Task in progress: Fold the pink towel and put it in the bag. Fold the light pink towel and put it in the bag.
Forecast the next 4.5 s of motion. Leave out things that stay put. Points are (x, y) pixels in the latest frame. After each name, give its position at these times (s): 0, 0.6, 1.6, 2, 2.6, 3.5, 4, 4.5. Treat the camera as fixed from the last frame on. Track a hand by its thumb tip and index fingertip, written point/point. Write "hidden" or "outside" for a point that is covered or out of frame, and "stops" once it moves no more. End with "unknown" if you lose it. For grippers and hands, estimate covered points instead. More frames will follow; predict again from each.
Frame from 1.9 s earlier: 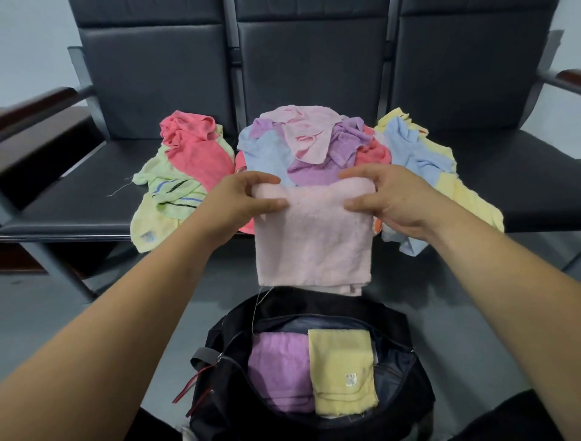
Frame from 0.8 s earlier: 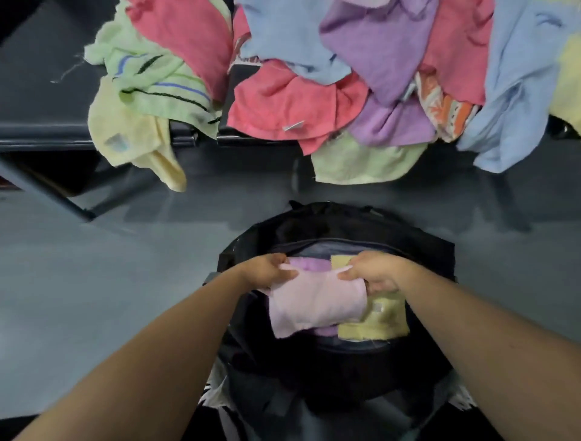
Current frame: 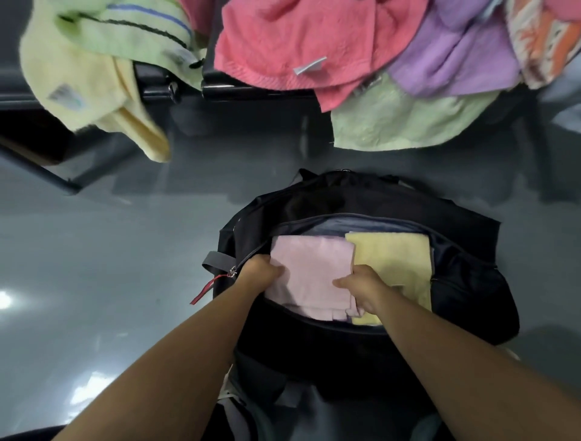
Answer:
left hand: (280, 267)/(271, 269) (305, 111)/(303, 127) outside unknown
right hand: (334, 284)/(338, 280) (386, 124)/(383, 125) outside unknown

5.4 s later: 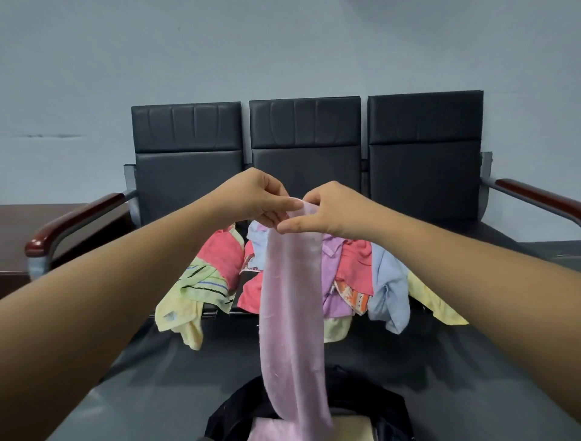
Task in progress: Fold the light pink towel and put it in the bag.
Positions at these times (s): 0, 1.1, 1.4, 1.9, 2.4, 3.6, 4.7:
light pink towel: (293, 318) (307, 286) (301, 278) (304, 290) (308, 307) (327, 323) (300, 322)
left hand: (301, 204)/(289, 214) (278, 187)/(270, 198) (265, 187)/(263, 191) (280, 188)/(282, 195) (309, 290)/(311, 293) (311, 308)/(313, 311) (286, 272)/(298, 264)
right hand: (277, 229)/(317, 221) (349, 186)/(351, 184) (345, 193)/(357, 190) (322, 202)/(316, 198) (323, 196)/(315, 197) (331, 266)/(325, 264) (333, 276)/(326, 271)

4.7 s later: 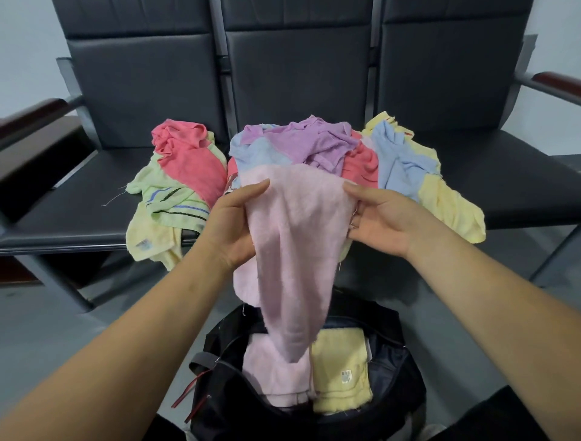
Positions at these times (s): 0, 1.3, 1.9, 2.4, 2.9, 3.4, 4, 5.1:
light pink towel: (296, 250) (315, 233) (315, 233) (320, 267) (317, 239) (328, 278) (328, 268) (339, 357)
left hand: (276, 187)/(292, 177) (275, 184)/(259, 192) (266, 170)/(275, 168) (296, 203)/(283, 204) (291, 216)/(294, 218) (292, 236)/(297, 224) (299, 244)/(296, 222) (319, 331)/(303, 325)
right hand: (340, 191)/(330, 186) (359, 180)/(353, 174) (368, 159)/(365, 159) (342, 208)/(336, 191) (341, 218)/(335, 210) (341, 248)/(333, 230) (355, 237)/(343, 216) (352, 331)/(360, 333)

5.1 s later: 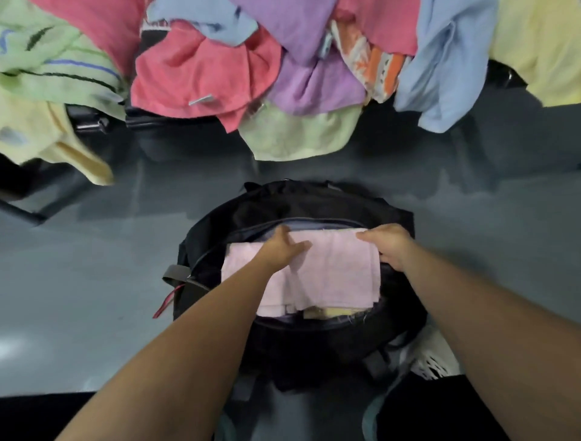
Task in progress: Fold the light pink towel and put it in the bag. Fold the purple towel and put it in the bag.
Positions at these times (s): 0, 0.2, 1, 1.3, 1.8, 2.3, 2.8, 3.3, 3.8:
purple towel: (298, 23) (298, 23) (298, 23) (298, 23) outside outside (186, 24) (198, 96) (206, 118)
left hand: (309, 242)/(291, 234) (313, 261)/(290, 254) (269, 153)/(269, 163) (226, 34)/(229, 20) (221, 72)/(225, 75) outside outside (71, 12)/(96, 50) (39, 53)/(6, 82)
right hand: (351, 238)/(361, 240) (353, 254)/(365, 250) (333, 157)/(342, 157) outside (313, 1)/outside (262, 50)/(265, 58) outside outside (384, 3)/(402, 3)

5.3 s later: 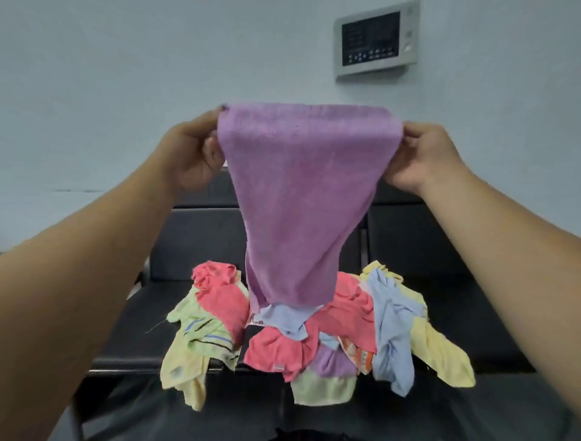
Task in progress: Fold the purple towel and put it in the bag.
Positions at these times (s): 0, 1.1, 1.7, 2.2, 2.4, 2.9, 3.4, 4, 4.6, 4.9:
purple towel: (301, 195) (311, 314) (301, 321) (311, 324) (317, 322) (317, 348) (319, 362) (308, 374) (335, 363) (324, 376)
left hand: (226, 116)/(232, 115) (256, 198)/(265, 200) (297, 220)/(291, 229) (284, 226)/(280, 235) (285, 212)/(279, 212) (313, 240)/(310, 240) (317, 335)/(327, 332) (301, 319)/(310, 328) (334, 375)/(323, 384) (311, 330)/(318, 330)
right hand: (382, 131)/(386, 126) (361, 195)/(362, 188) (307, 217)/(309, 220) (346, 218)/(343, 220) (346, 211)/(350, 206) (320, 259)/(318, 257) (339, 268)/(338, 265) (316, 330)/(306, 326) (341, 305)/(336, 304) (339, 307)/(327, 308)

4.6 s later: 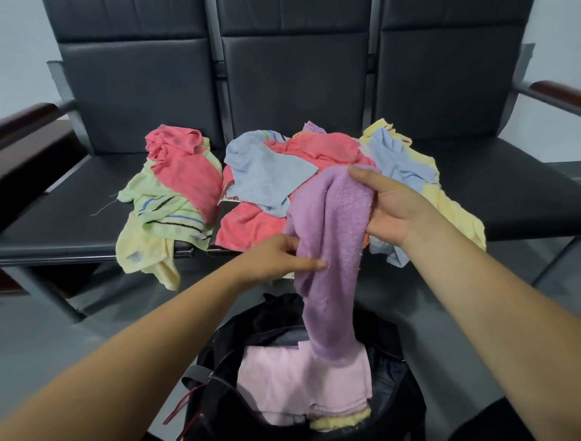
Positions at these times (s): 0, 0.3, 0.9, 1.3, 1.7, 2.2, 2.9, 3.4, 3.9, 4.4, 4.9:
purple towel: (330, 250) (315, 266) (286, 259) (307, 250) (303, 254) (312, 234) (317, 238) (313, 231) (322, 234) (312, 263) (323, 281)
left hand: (328, 263)/(312, 272) (296, 209)/(307, 209) (262, 208)/(262, 209) (269, 212)/(275, 207) (266, 200)/(276, 190) (266, 199)/(275, 189) (261, 183)/(267, 180) (264, 187)/(273, 182) (276, 203)/(269, 170) (282, 220)/(290, 220) (293, 244)/(297, 220)
right hand: (344, 171)/(334, 170) (341, 173)/(321, 177) (324, 197)/(316, 197) (334, 182)/(326, 180) (342, 182)/(327, 177) (353, 173)/(343, 167) (358, 166)/(351, 166) (365, 166)/(365, 159) (344, 205)/(351, 156) (337, 245)/(333, 228) (346, 219)/(344, 212)

